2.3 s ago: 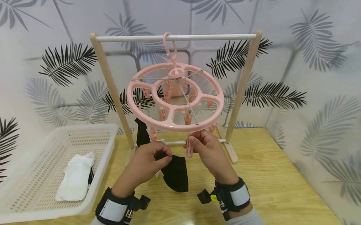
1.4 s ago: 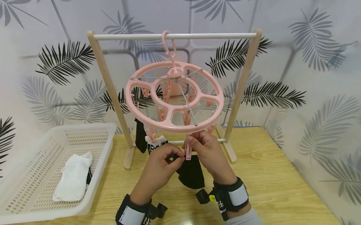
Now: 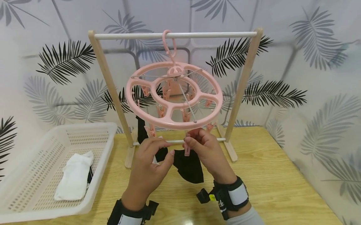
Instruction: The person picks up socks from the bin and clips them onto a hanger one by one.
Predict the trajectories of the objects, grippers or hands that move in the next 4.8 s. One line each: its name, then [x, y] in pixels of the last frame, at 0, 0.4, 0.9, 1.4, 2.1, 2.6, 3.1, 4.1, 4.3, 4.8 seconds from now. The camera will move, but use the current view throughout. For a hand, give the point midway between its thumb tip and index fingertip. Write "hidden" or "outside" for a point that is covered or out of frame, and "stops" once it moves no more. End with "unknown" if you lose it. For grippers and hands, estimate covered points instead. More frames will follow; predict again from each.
black sock: [190, 166] [188, 166] [188, 166] [189, 166] [178, 154] [175, 160] [174, 158] [164, 160] [165, 157] [164, 157]
left hand: [174, 146] [169, 142] [172, 121] [172, 121] [166, 122] [165, 122] [163, 124] [158, 122] stops
right hand: [186, 136] [186, 135] [185, 135] [185, 135] [186, 135] [212, 124] [210, 122] [199, 127] [199, 129] [196, 132]

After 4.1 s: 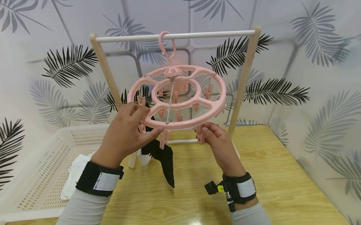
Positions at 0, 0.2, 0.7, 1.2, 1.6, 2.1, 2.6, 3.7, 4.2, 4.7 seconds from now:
black sock: [164, 160] [166, 157] [165, 157] [165, 153] [162, 151] stops
white sock: [75, 173] [75, 173] [75, 173] [75, 173] [75, 173] [75, 173] [75, 173] [86, 171] [86, 155] [109, 135]
left hand: [158, 122] [158, 122] [157, 120] [155, 119] [134, 114] [103, 124] [97, 149] [91, 150] [96, 134] [106, 119]
right hand: [200, 127] [199, 129] [196, 132] [196, 134] stops

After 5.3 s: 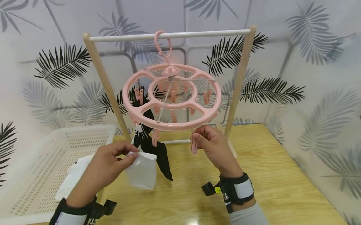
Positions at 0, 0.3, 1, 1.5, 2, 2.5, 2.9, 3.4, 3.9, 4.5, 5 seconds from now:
black sock: [160, 156] [160, 156] [160, 156] [160, 156] [160, 156] [160, 156] [160, 156] [160, 156] [159, 166] [150, 164] [144, 161]
white sock: [142, 171] [171, 182] [189, 167] [190, 169] [187, 165] [189, 166] [190, 165] [187, 165] [185, 165] [172, 159] [168, 163]
left hand: [143, 150] [171, 161] [187, 151] [188, 151] [184, 148] [178, 147] [176, 145] [170, 125] [167, 128] [157, 124] [148, 121]
right hand: [193, 134] [193, 134] [193, 135] [193, 135] [188, 135] [189, 135] [188, 134] [187, 134] [185, 135] [183, 135] [196, 132]

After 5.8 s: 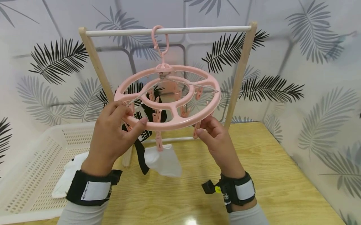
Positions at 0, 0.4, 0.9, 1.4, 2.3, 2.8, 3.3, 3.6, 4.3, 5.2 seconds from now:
pink round clip hanger: [168, 96] [168, 96] [167, 95] [169, 94] [175, 92] stops
black sock: [141, 156] [138, 157] [140, 155] [138, 151] [145, 137] stops
white sock: [164, 161] [156, 159] [159, 159] [156, 158] [159, 154] stops
white sock: [69, 174] [69, 174] [69, 174] [69, 174] [69, 174] [69, 174] [69, 174] [82, 174] [82, 172] [76, 167]
left hand: [143, 119] [141, 119] [141, 119] [141, 117] [113, 105] [103, 123] [104, 148] [99, 151] [93, 153] [86, 139]
right hand: [197, 124] [196, 125] [194, 130] [190, 134] stops

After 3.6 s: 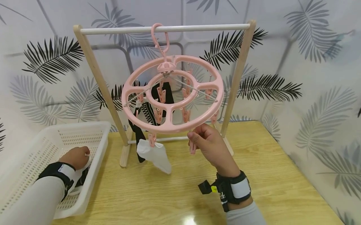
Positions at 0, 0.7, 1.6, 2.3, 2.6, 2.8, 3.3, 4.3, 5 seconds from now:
white sock: [77, 176] [76, 173] [69, 169] [93, 153] [114, 159] [143, 171] [177, 181] [185, 175] [182, 174]
left hand: [96, 151] [90, 153] [82, 139] [98, 124] [115, 136] [138, 148] [179, 161] [185, 151] [180, 148]

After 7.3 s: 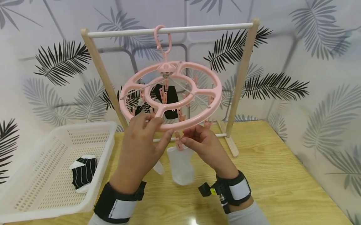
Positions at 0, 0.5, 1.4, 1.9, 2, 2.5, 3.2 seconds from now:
pink round clip hanger: [170, 94] [169, 95] [164, 96] stops
white sock: [158, 167] [152, 164] [144, 159] [138, 160] [140, 159] hidden hidden
white sock: [181, 165] [173, 165] [159, 166] [151, 163] [154, 164] [151, 162] [156, 162]
left hand: [169, 126] [161, 124] [148, 125] [146, 125] [145, 125] [146, 127] [149, 127]
right hand: [183, 135] [192, 133] [192, 123] [189, 129] [188, 130] stops

